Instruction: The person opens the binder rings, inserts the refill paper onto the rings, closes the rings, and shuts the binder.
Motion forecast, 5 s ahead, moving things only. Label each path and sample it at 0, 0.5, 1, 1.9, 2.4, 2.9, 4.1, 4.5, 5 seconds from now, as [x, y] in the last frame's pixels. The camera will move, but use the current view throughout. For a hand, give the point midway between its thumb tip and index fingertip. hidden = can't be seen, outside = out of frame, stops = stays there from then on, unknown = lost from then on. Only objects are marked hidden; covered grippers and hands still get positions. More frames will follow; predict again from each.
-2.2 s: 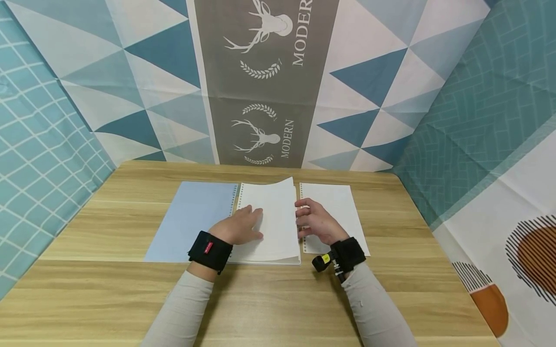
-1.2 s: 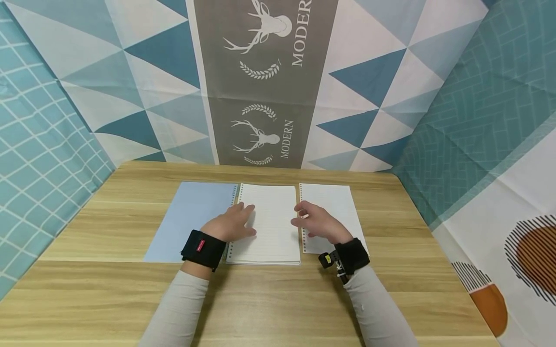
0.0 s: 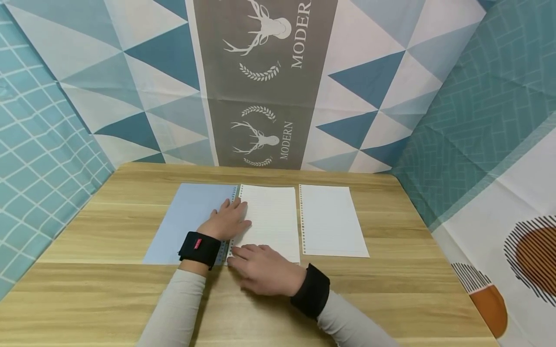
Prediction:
left hand: [242, 212] [242, 210] [243, 202] [243, 197] [243, 197] [246, 197] [246, 201] [255, 198] [264, 199]
right hand: [227, 274] [224, 275] [222, 275] [221, 277] [221, 278] [221, 279] [265, 229] [311, 202] [343, 198]

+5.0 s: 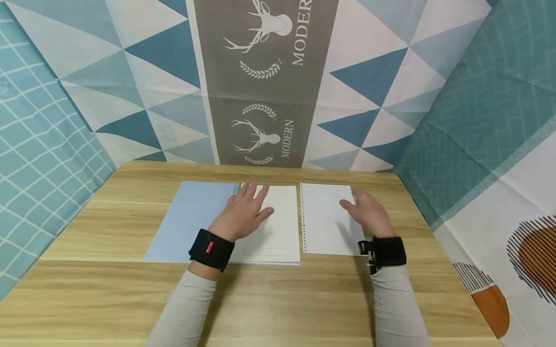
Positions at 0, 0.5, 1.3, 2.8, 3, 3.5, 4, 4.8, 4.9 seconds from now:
white punched refill sheet: [332, 219] [332, 219] [333, 219] [348, 213] [349, 211] [348, 202] [350, 195] [354, 188] [355, 187]
left hand: [265, 197] [288, 219] [307, 241] [310, 245] [310, 244] [309, 240] [307, 237] [306, 229] [304, 227]
right hand: [344, 197] [349, 220] [349, 227] [371, 211] [372, 209] [372, 201] [375, 196] [381, 190] [382, 189]

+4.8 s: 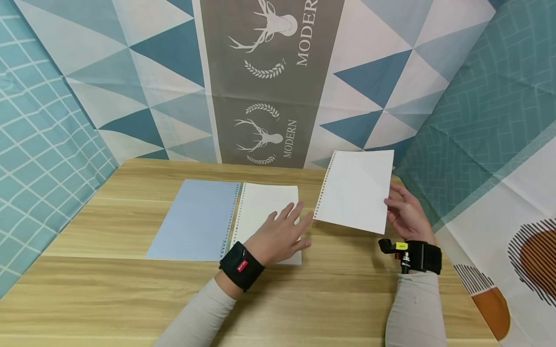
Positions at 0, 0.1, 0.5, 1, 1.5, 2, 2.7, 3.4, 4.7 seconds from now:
white punched refill sheet: [356, 189] [357, 188] [358, 185] [359, 183] [360, 180] [359, 179] [352, 179] [341, 179] [301, 184]
left hand: [308, 229] [307, 227] [304, 222] [301, 217] [297, 211] [292, 206] [284, 200] [270, 191] unknown

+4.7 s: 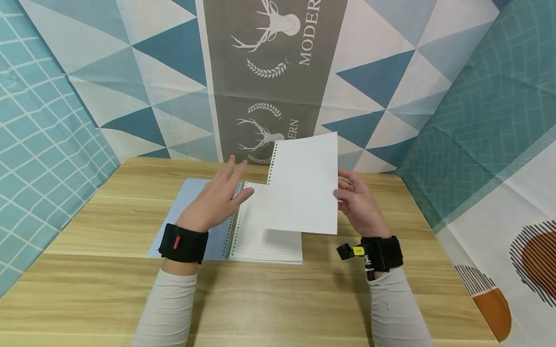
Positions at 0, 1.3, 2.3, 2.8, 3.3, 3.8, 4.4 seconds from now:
white punched refill sheet: [303, 184] [270, 204] [266, 212] [267, 212] [268, 214] stops
right hand: [331, 179] [295, 194] [287, 200] [288, 201] [288, 204] stops

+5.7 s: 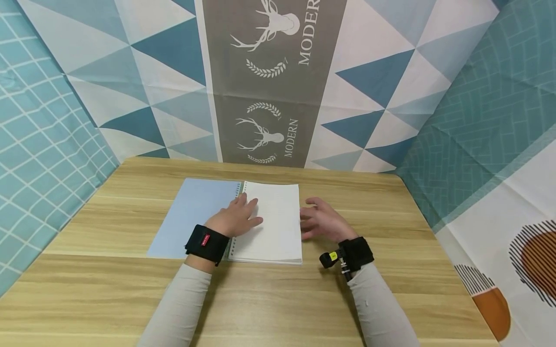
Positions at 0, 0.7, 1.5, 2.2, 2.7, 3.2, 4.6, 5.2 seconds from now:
blue loose-leaf binder: [234, 220] [234, 220] [237, 219] [272, 222] [287, 222] [297, 223] stops
white punched refill sheet: [268, 221] [269, 221] [271, 221] [305, 223] [319, 224] [329, 225] stops
left hand: [253, 210] [251, 212] [252, 215] [281, 226] [289, 241] [291, 241] stops
right hand: [298, 207] [277, 221] [266, 249] [300, 240] [319, 239] [330, 238] [303, 250] [303, 250]

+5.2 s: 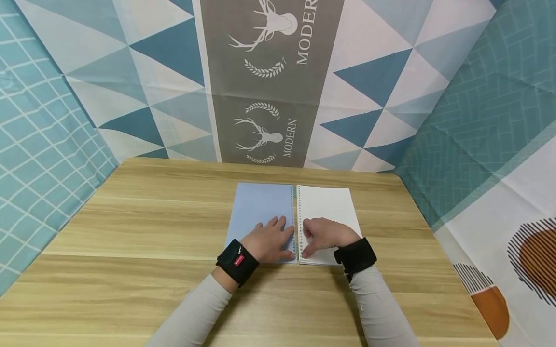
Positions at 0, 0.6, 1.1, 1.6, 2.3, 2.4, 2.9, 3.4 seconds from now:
left hand: [290, 244] [291, 243] [292, 243] [290, 240] [289, 234] [289, 234] [289, 232] [287, 204]
right hand: [302, 250] [300, 248] [300, 249] [302, 240] [301, 241] [301, 241] [301, 233] [297, 200]

